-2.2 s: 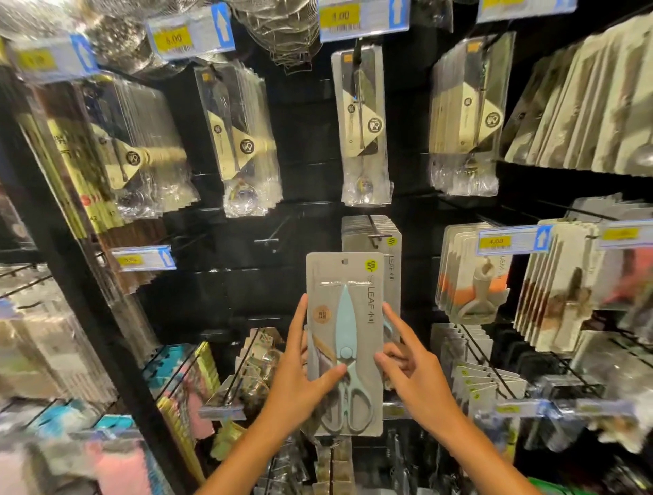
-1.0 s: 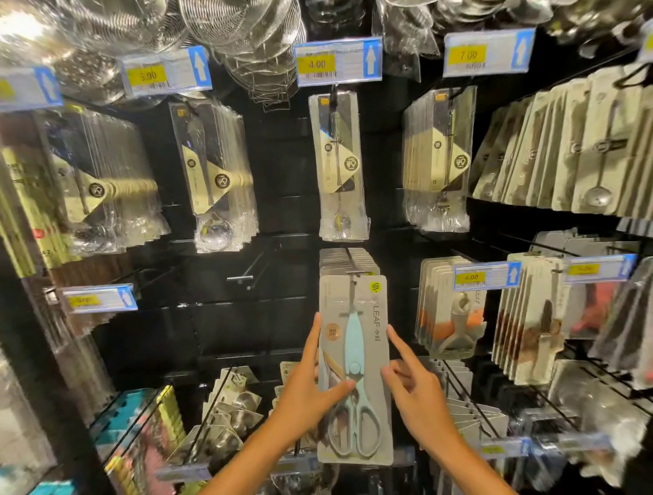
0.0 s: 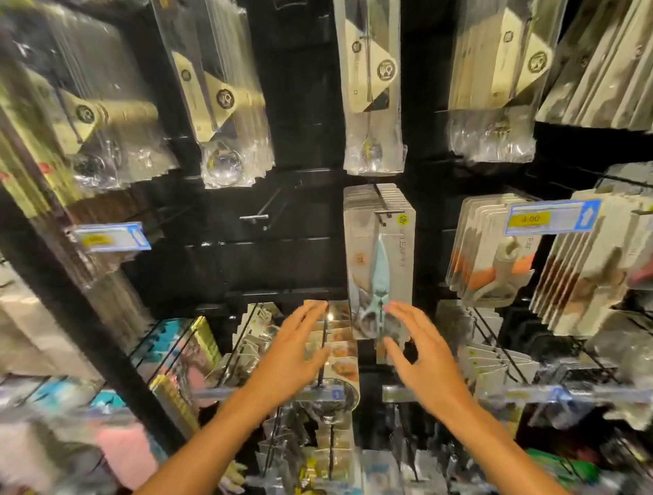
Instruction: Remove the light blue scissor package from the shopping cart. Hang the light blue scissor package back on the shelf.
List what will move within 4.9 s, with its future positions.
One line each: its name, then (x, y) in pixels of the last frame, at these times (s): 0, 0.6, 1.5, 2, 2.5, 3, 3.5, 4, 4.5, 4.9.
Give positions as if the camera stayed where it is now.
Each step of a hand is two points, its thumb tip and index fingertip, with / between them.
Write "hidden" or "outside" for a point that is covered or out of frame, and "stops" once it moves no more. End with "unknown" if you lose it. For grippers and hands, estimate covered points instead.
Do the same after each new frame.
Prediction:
left hand: (332, 346)/(326, 299) outside outside outside outside outside outside outside outside outside
right hand: (386, 342)/(384, 307) outside outside outside outside outside outside outside outside outside

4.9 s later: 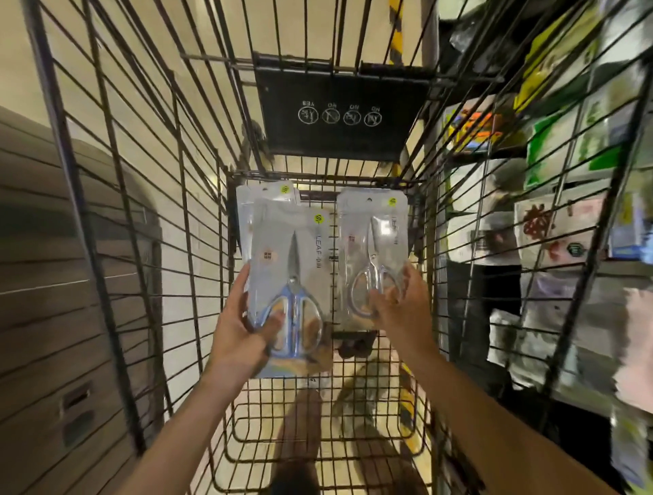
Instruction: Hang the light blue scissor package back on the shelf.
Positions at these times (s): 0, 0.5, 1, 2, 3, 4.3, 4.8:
dark blue scissor package: (292, 289) (289, 288) (284, 307) hidden hidden hidden hidden
dark blue scissor package: (372, 257) (371, 261) (379, 322) hidden hidden hidden hidden
left hand: (282, 316)/(254, 265) (282, 311)/(254, 264) (264, 354)/(238, 287) unknown
right hand: (364, 289)/(396, 260) (362, 294)/(407, 261) (384, 343)/(409, 307) unknown

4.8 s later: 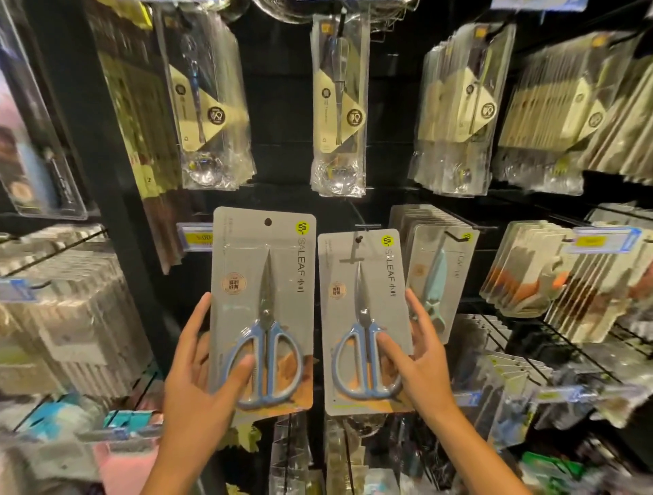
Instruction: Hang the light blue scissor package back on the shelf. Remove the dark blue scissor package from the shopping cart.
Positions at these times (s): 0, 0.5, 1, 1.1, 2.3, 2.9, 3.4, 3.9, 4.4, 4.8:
dark blue scissor package: (263, 311) (267, 289) (265, 271) (264, 271) (347, 324) (358, 316) (351, 275) (345, 252) (348, 246) hidden
dark blue scissor package: (364, 322) (348, 289) (343, 263) (342, 262) (340, 216) (340, 216) (340, 216) (340, 216) hidden hidden
left hand: (258, 360)/(211, 297) (259, 334)/(215, 272) (255, 316)/(213, 257) (255, 317)/(213, 257) (332, 361)/(300, 290) (343, 340)/(315, 278) (348, 296)/(318, 252) (340, 280)/(314, 254) (287, 383)/(284, 338) outside
right hand: (382, 337)/(407, 293) (362, 301)/(389, 267) (351, 275)/(374, 250) (350, 277)/(372, 248) (384, 346)/(394, 301) (392, 330)/(398, 288) (354, 293)/(384, 255) (344, 274)/(375, 242) (301, 361)/(304, 330) outside

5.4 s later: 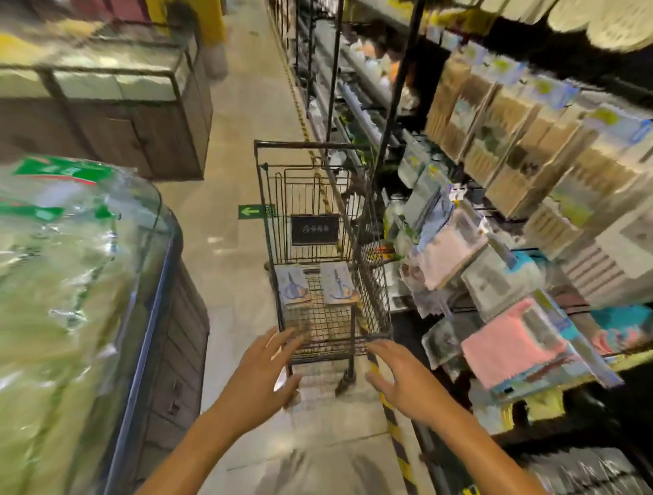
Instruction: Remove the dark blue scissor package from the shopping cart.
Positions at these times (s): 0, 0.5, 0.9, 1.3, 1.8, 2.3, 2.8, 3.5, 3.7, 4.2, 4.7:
dark blue scissor package: (338, 283) (338, 283) (338, 283) (338, 283) (336, 278) (337, 279) (329, 288) (306, 285) (305, 285) (309, 281) (305, 245)
dark blue scissor package: hidden hidden hidden hidden hidden hidden (333, 257) (335, 271) (335, 273) (337, 280) (341, 252)
left hand: (301, 372)/(300, 338) (303, 310)/(298, 299) (328, 284)/(317, 282) (323, 304)/(318, 293) (316, 300)/(312, 288) (317, 293)/(313, 292) (320, 288)/(311, 279) (306, 287)/(295, 271) (305, 286)/(293, 270) (308, 284)/(299, 265) (299, 247)/(294, 222)
right hand: (365, 371)/(365, 341) (355, 320)/(355, 302) (357, 286)/(358, 281) (351, 307)/(353, 301) (341, 292)/(350, 285) (339, 288)/(351, 276) (337, 292)/(338, 285) (330, 283)/(351, 275) (332, 288)/(352, 278) (341, 295)/(347, 291) (345, 275)/(359, 258)

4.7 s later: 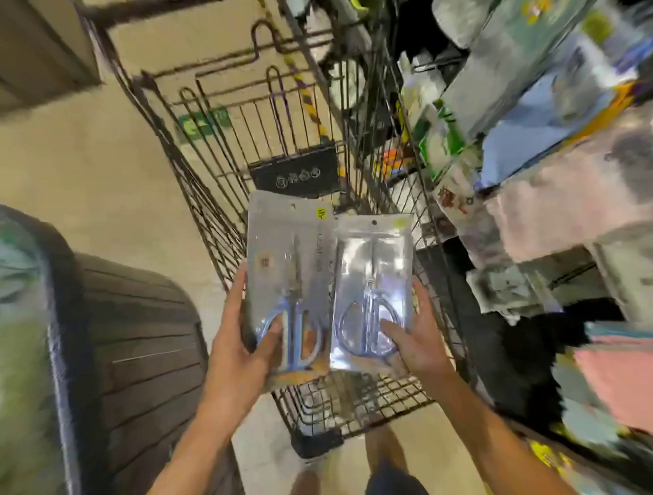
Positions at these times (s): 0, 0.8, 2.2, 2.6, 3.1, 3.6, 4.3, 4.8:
dark blue scissor package: (290, 289) outside hidden hidden hidden hidden hidden hidden
left hand: (280, 324)/(250, 264) outside unknown
right hand: (386, 327)/(406, 281) outside unknown

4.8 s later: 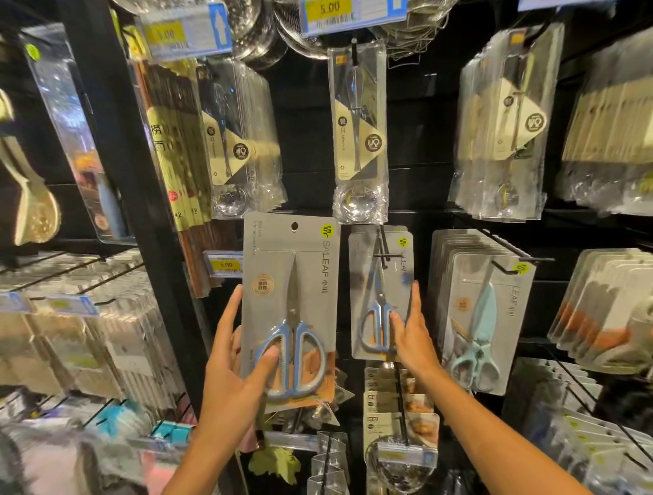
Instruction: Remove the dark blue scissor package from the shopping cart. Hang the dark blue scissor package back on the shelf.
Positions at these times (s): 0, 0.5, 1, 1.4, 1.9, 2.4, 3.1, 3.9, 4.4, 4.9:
dark blue scissor package: (291, 310) (299, 323) (323, 347) (375, 346) (387, 353) (385, 321) (384, 286) (347, 304) hidden hidden
dark blue scissor package: (381, 296) (384, 244) (384, 244) (384, 244) (384, 244) (384, 244) hidden hidden hidden hidden
left hand: (281, 347)/(242, 288) (288, 363)/(250, 304) (312, 390)/(272, 323) (352, 379)/(324, 312) (368, 380)/(337, 310) (376, 356)/(344, 292) (374, 340)/(355, 290) outside outside unknown
right hand: (392, 310)/(417, 279) (353, 345)/(356, 306) (369, 375)/(375, 325) (412, 375)/(422, 325) (428, 378)/(434, 331) (393, 354)/(427, 306) (383, 342)/(411, 304) outside outside outside

